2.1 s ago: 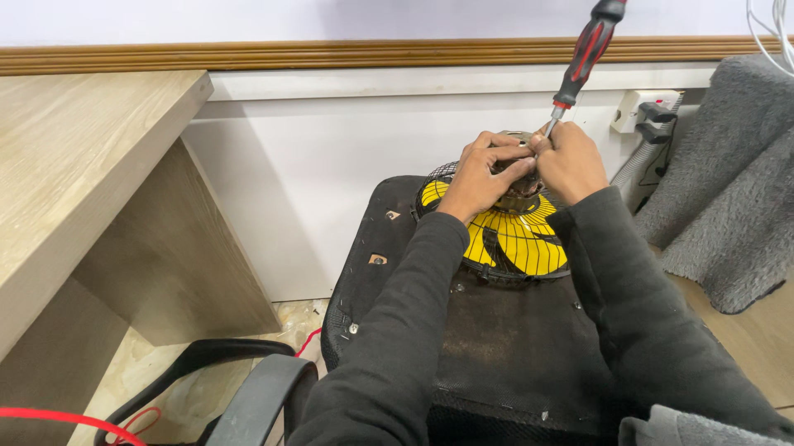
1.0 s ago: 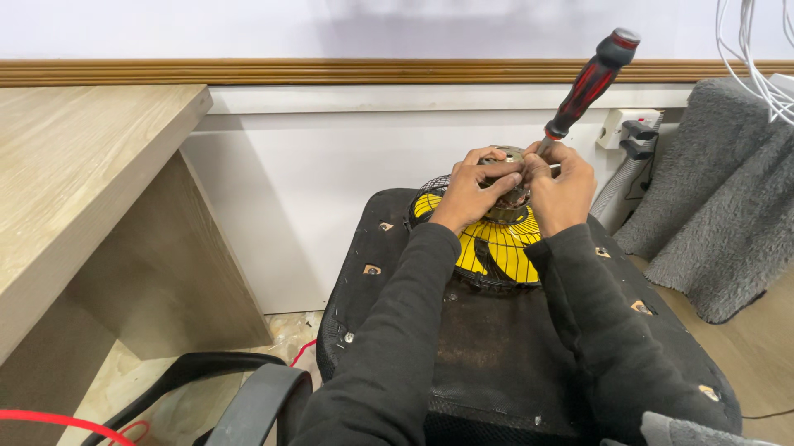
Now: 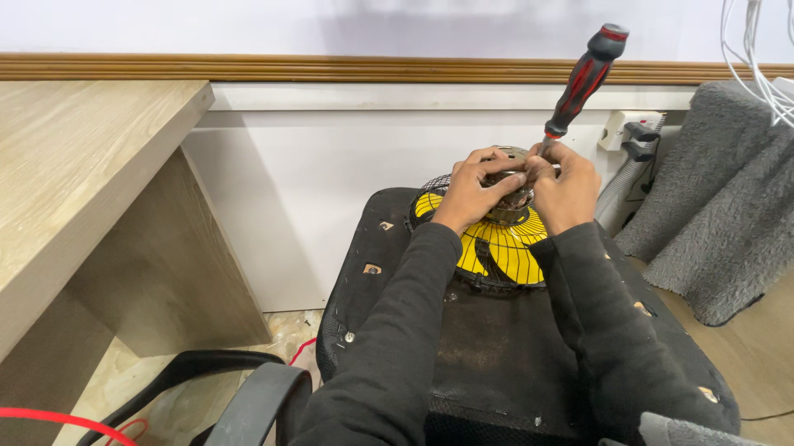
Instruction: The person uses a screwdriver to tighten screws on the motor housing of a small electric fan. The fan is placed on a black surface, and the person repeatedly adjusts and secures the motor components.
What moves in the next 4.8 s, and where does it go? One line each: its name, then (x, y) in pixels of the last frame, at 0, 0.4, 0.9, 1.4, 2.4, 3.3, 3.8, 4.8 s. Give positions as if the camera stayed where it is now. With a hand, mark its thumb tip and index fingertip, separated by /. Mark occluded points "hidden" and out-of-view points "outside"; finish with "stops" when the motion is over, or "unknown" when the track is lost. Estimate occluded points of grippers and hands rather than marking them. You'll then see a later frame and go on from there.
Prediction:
red and black screwdriver: (573, 99) (585, 100) (569, 96) (582, 100) (580, 99) (562, 91) (546, 89) (554, 90)
right hand: (538, 160)/(535, 158) (537, 153)/(547, 147) (538, 149)/(536, 147) (539, 153)/(534, 150) (540, 150)/(540, 146) (532, 151)/(536, 145) (523, 151)/(531, 149) (524, 153)/(535, 152)

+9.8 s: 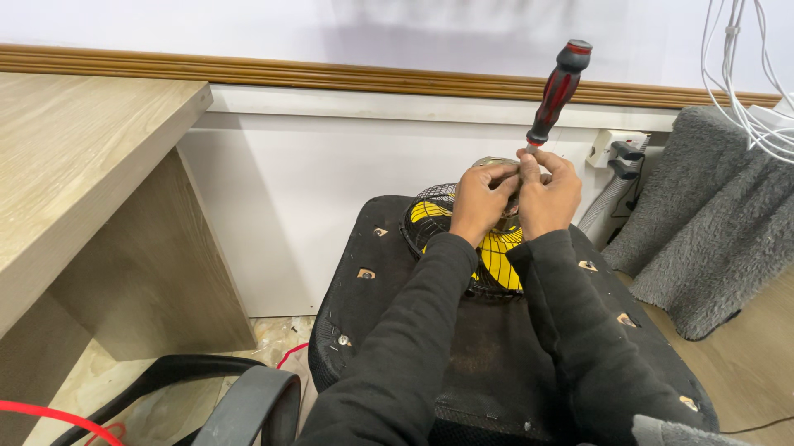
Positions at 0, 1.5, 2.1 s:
red and black screwdriver: (548, 109) (561, 108) (567, 111)
left hand: (520, 177)/(521, 169) (521, 175)/(527, 167) (536, 177)/(539, 168)
right hand: (524, 157)/(527, 154) (534, 155)/(529, 155) (549, 154)/(549, 153)

